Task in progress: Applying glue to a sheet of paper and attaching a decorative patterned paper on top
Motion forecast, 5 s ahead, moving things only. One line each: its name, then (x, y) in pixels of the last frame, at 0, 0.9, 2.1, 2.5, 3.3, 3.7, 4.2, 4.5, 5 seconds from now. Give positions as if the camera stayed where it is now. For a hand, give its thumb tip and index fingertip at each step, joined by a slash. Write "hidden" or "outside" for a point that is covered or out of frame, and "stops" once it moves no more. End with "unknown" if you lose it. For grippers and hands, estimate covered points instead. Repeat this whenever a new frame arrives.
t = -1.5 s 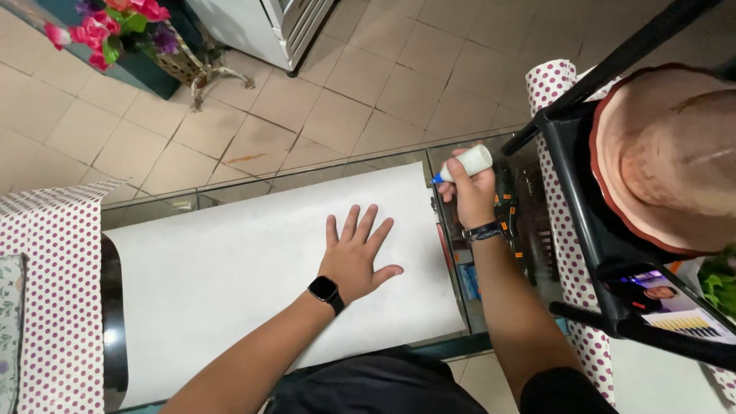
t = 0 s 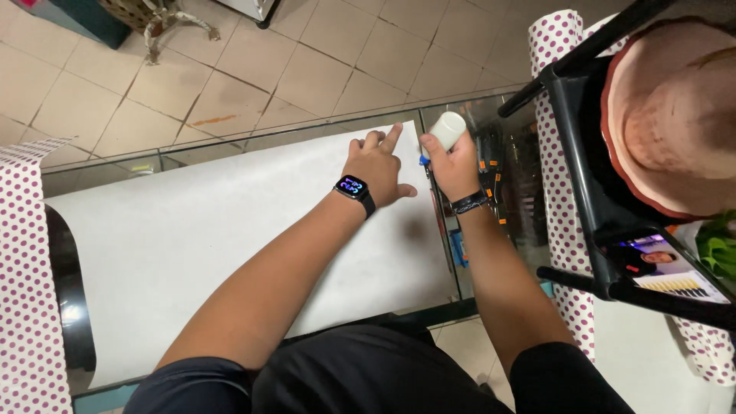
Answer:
white glue bottle with blue tip: (444, 133) (463, 215) (475, 171) (442, 107) (426, 100) (440, 99) (468, 98) (490, 137) (315, 261)
left hand: (415, 193)/(391, 175) (414, 209)/(390, 175) (421, 220)/(387, 174) (418, 218)/(386, 176) (416, 220)/(384, 171) (417, 220)/(384, 176) (417, 220)/(383, 175) (388, 233)/(382, 196) (171, 302)/(169, 295)
right hand: (427, 131)/(436, 135) (446, 214)/(454, 216) (470, 163)/(460, 168) (425, 104)/(433, 108) (407, 100)/(422, 104) (428, 90)/(436, 96) (471, 87)/(452, 95) (504, 125)/(470, 128) (302, 276)/(301, 243)

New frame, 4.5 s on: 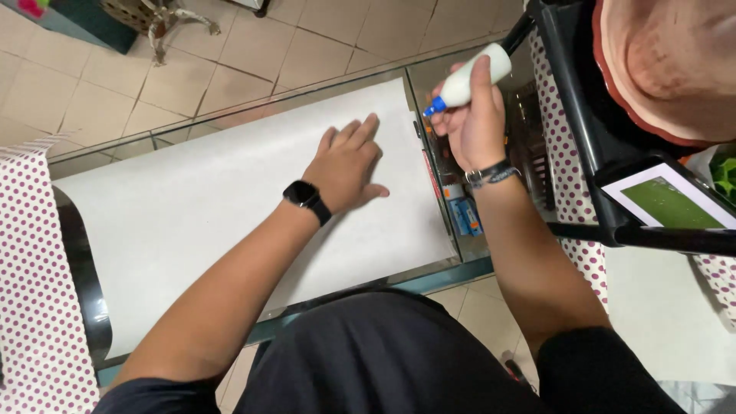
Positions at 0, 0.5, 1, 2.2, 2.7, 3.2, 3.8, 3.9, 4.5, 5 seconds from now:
white glue bottle with blue tip: (471, 77) (195, 287) (55, 389) outside outside outside (123, 390) (132, 385) (196, 360) (251, 336)
floral paper sheet with white back: (259, 207) (259, 207) (259, 207) (238, 212) (240, 210) (238, 213) (254, 214) (256, 213) (254, 222) (255, 222)
left hand: (381, 197)/(372, 160) (172, 277)/(170, 270) (126, 334)/(124, 323) (112, 336)/(111, 336) (118, 333)/(119, 326) (116, 339)/(116, 329) (129, 335)/(126, 321) (131, 333)/(129, 318) (113, 337)/(124, 317) (111, 335)/(123, 319)
right hand: (483, 60)/(451, 72) (280, 234)/(282, 204) (146, 321)/(158, 299) (88, 378)/(93, 347) (125, 366)/(133, 334) (157, 356)/(167, 327) (209, 335)/(218, 308) (216, 333)/(225, 306) (260, 317)/(273, 291) (299, 301)/(313, 278)

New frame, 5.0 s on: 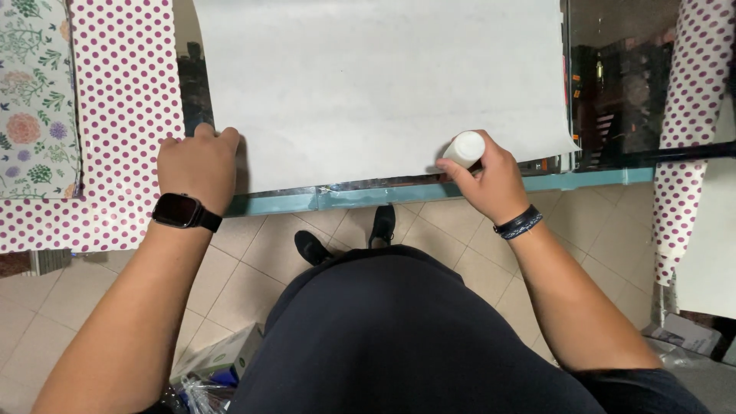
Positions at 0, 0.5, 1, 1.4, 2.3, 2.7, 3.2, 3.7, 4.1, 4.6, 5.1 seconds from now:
white glue bottle with blue tip: (465, 149) (505, 147) (546, 145) (572, 143) (625, 107) (619, 114) (612, 122) stops
floral paper sheet with white back: (391, 83) (395, 82) (404, 80) (411, 74) (424, 71) (415, 70) (384, 71) (399, 66) (441, 59) (453, 66) (459, 60)
left hand: (216, 168)/(225, 157) (212, 167)/(222, 159) (208, 170)/(219, 160) (215, 167)/(221, 160) (202, 152)/(203, 146) (205, 160)/(200, 166) (206, 147)/(220, 153) (234, 99)/(244, 89) (391, 90)/(401, 91) (455, 104)/(459, 98) (455, 164)/(450, 152)
right hand: (440, 164)/(457, 144) (480, 157)/(499, 142) (521, 153)/(538, 145) (546, 152)/(566, 144) (603, 109)/(623, 120) (546, 92)/(577, 76) (367, 146)/(387, 80) (357, 135)/(391, 80) (432, 96)/(425, 97) (461, 137)/(464, 137) (454, 136)/(461, 138)

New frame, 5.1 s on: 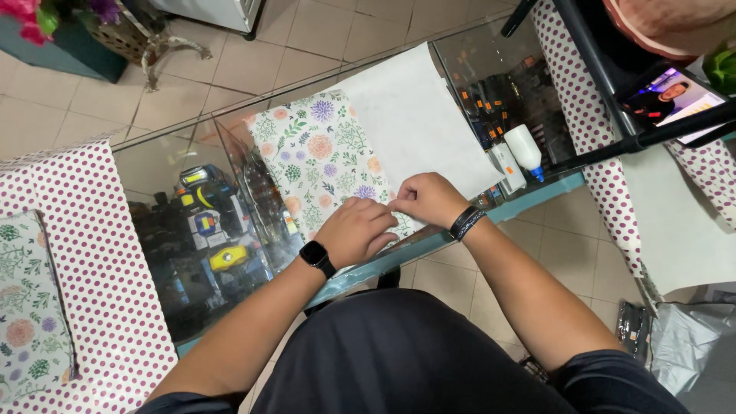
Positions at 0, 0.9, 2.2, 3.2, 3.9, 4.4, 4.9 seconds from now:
floral paper sheet with white back: (370, 149) (373, 147) (374, 149) (370, 157) (371, 155) (374, 159) (366, 166)
left hand: (397, 236)/(390, 225) (402, 255)/(411, 230) (399, 261)/(411, 232) (318, 296)/(317, 284) (302, 277)/(312, 251) (254, 155)/(246, 124) (331, 204)/(311, 162)
right hand: (394, 207)/(402, 205) (396, 207)/(406, 203) (395, 205)/(406, 201) (394, 208)/(409, 206) (339, 280)/(323, 281) (343, 283)/(326, 281) (472, 208)/(471, 206)

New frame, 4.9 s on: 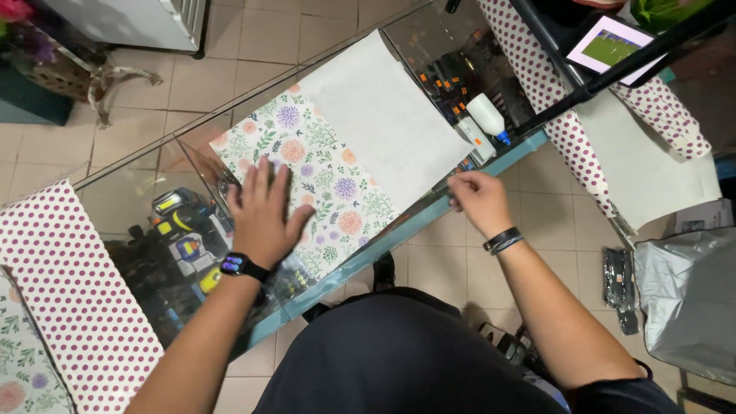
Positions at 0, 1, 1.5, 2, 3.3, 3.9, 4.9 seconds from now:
floral paper sheet with white back: (339, 159) (339, 153) (324, 155) (323, 159) (326, 161) stops
left hand: (312, 201)/(284, 164) (352, 248)/(345, 207) (377, 233)/(375, 229) (380, 234)/(388, 225) (380, 238)/(392, 223) (380, 237)/(392, 226) (406, 216)/(432, 208)
right hand: (449, 182)/(448, 181) (442, 174)/(444, 175) (406, 219)/(413, 219) (403, 225)/(415, 226) (424, 210)/(416, 199) (428, 210)/(421, 199) (431, 194)/(431, 182)

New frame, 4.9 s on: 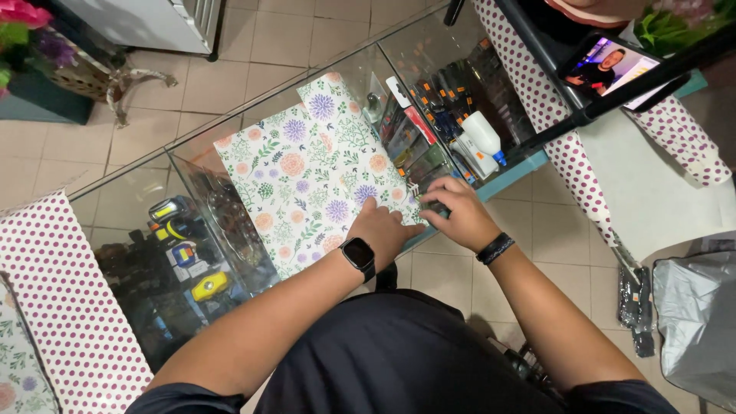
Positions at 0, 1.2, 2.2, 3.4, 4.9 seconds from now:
floral paper sheet with white back: (317, 175) (324, 186) (324, 186) (335, 190) (7, 357)
left hand: (394, 235)/(422, 227) (393, 242)/(399, 243) (391, 259)/(387, 260) (268, 214)/(246, 209) outside
right hand: (421, 213)/(421, 201) (357, 74)/(373, 60) (334, 176)/(315, 136) (403, 178)/(402, 161) (392, 151)/(398, 145)

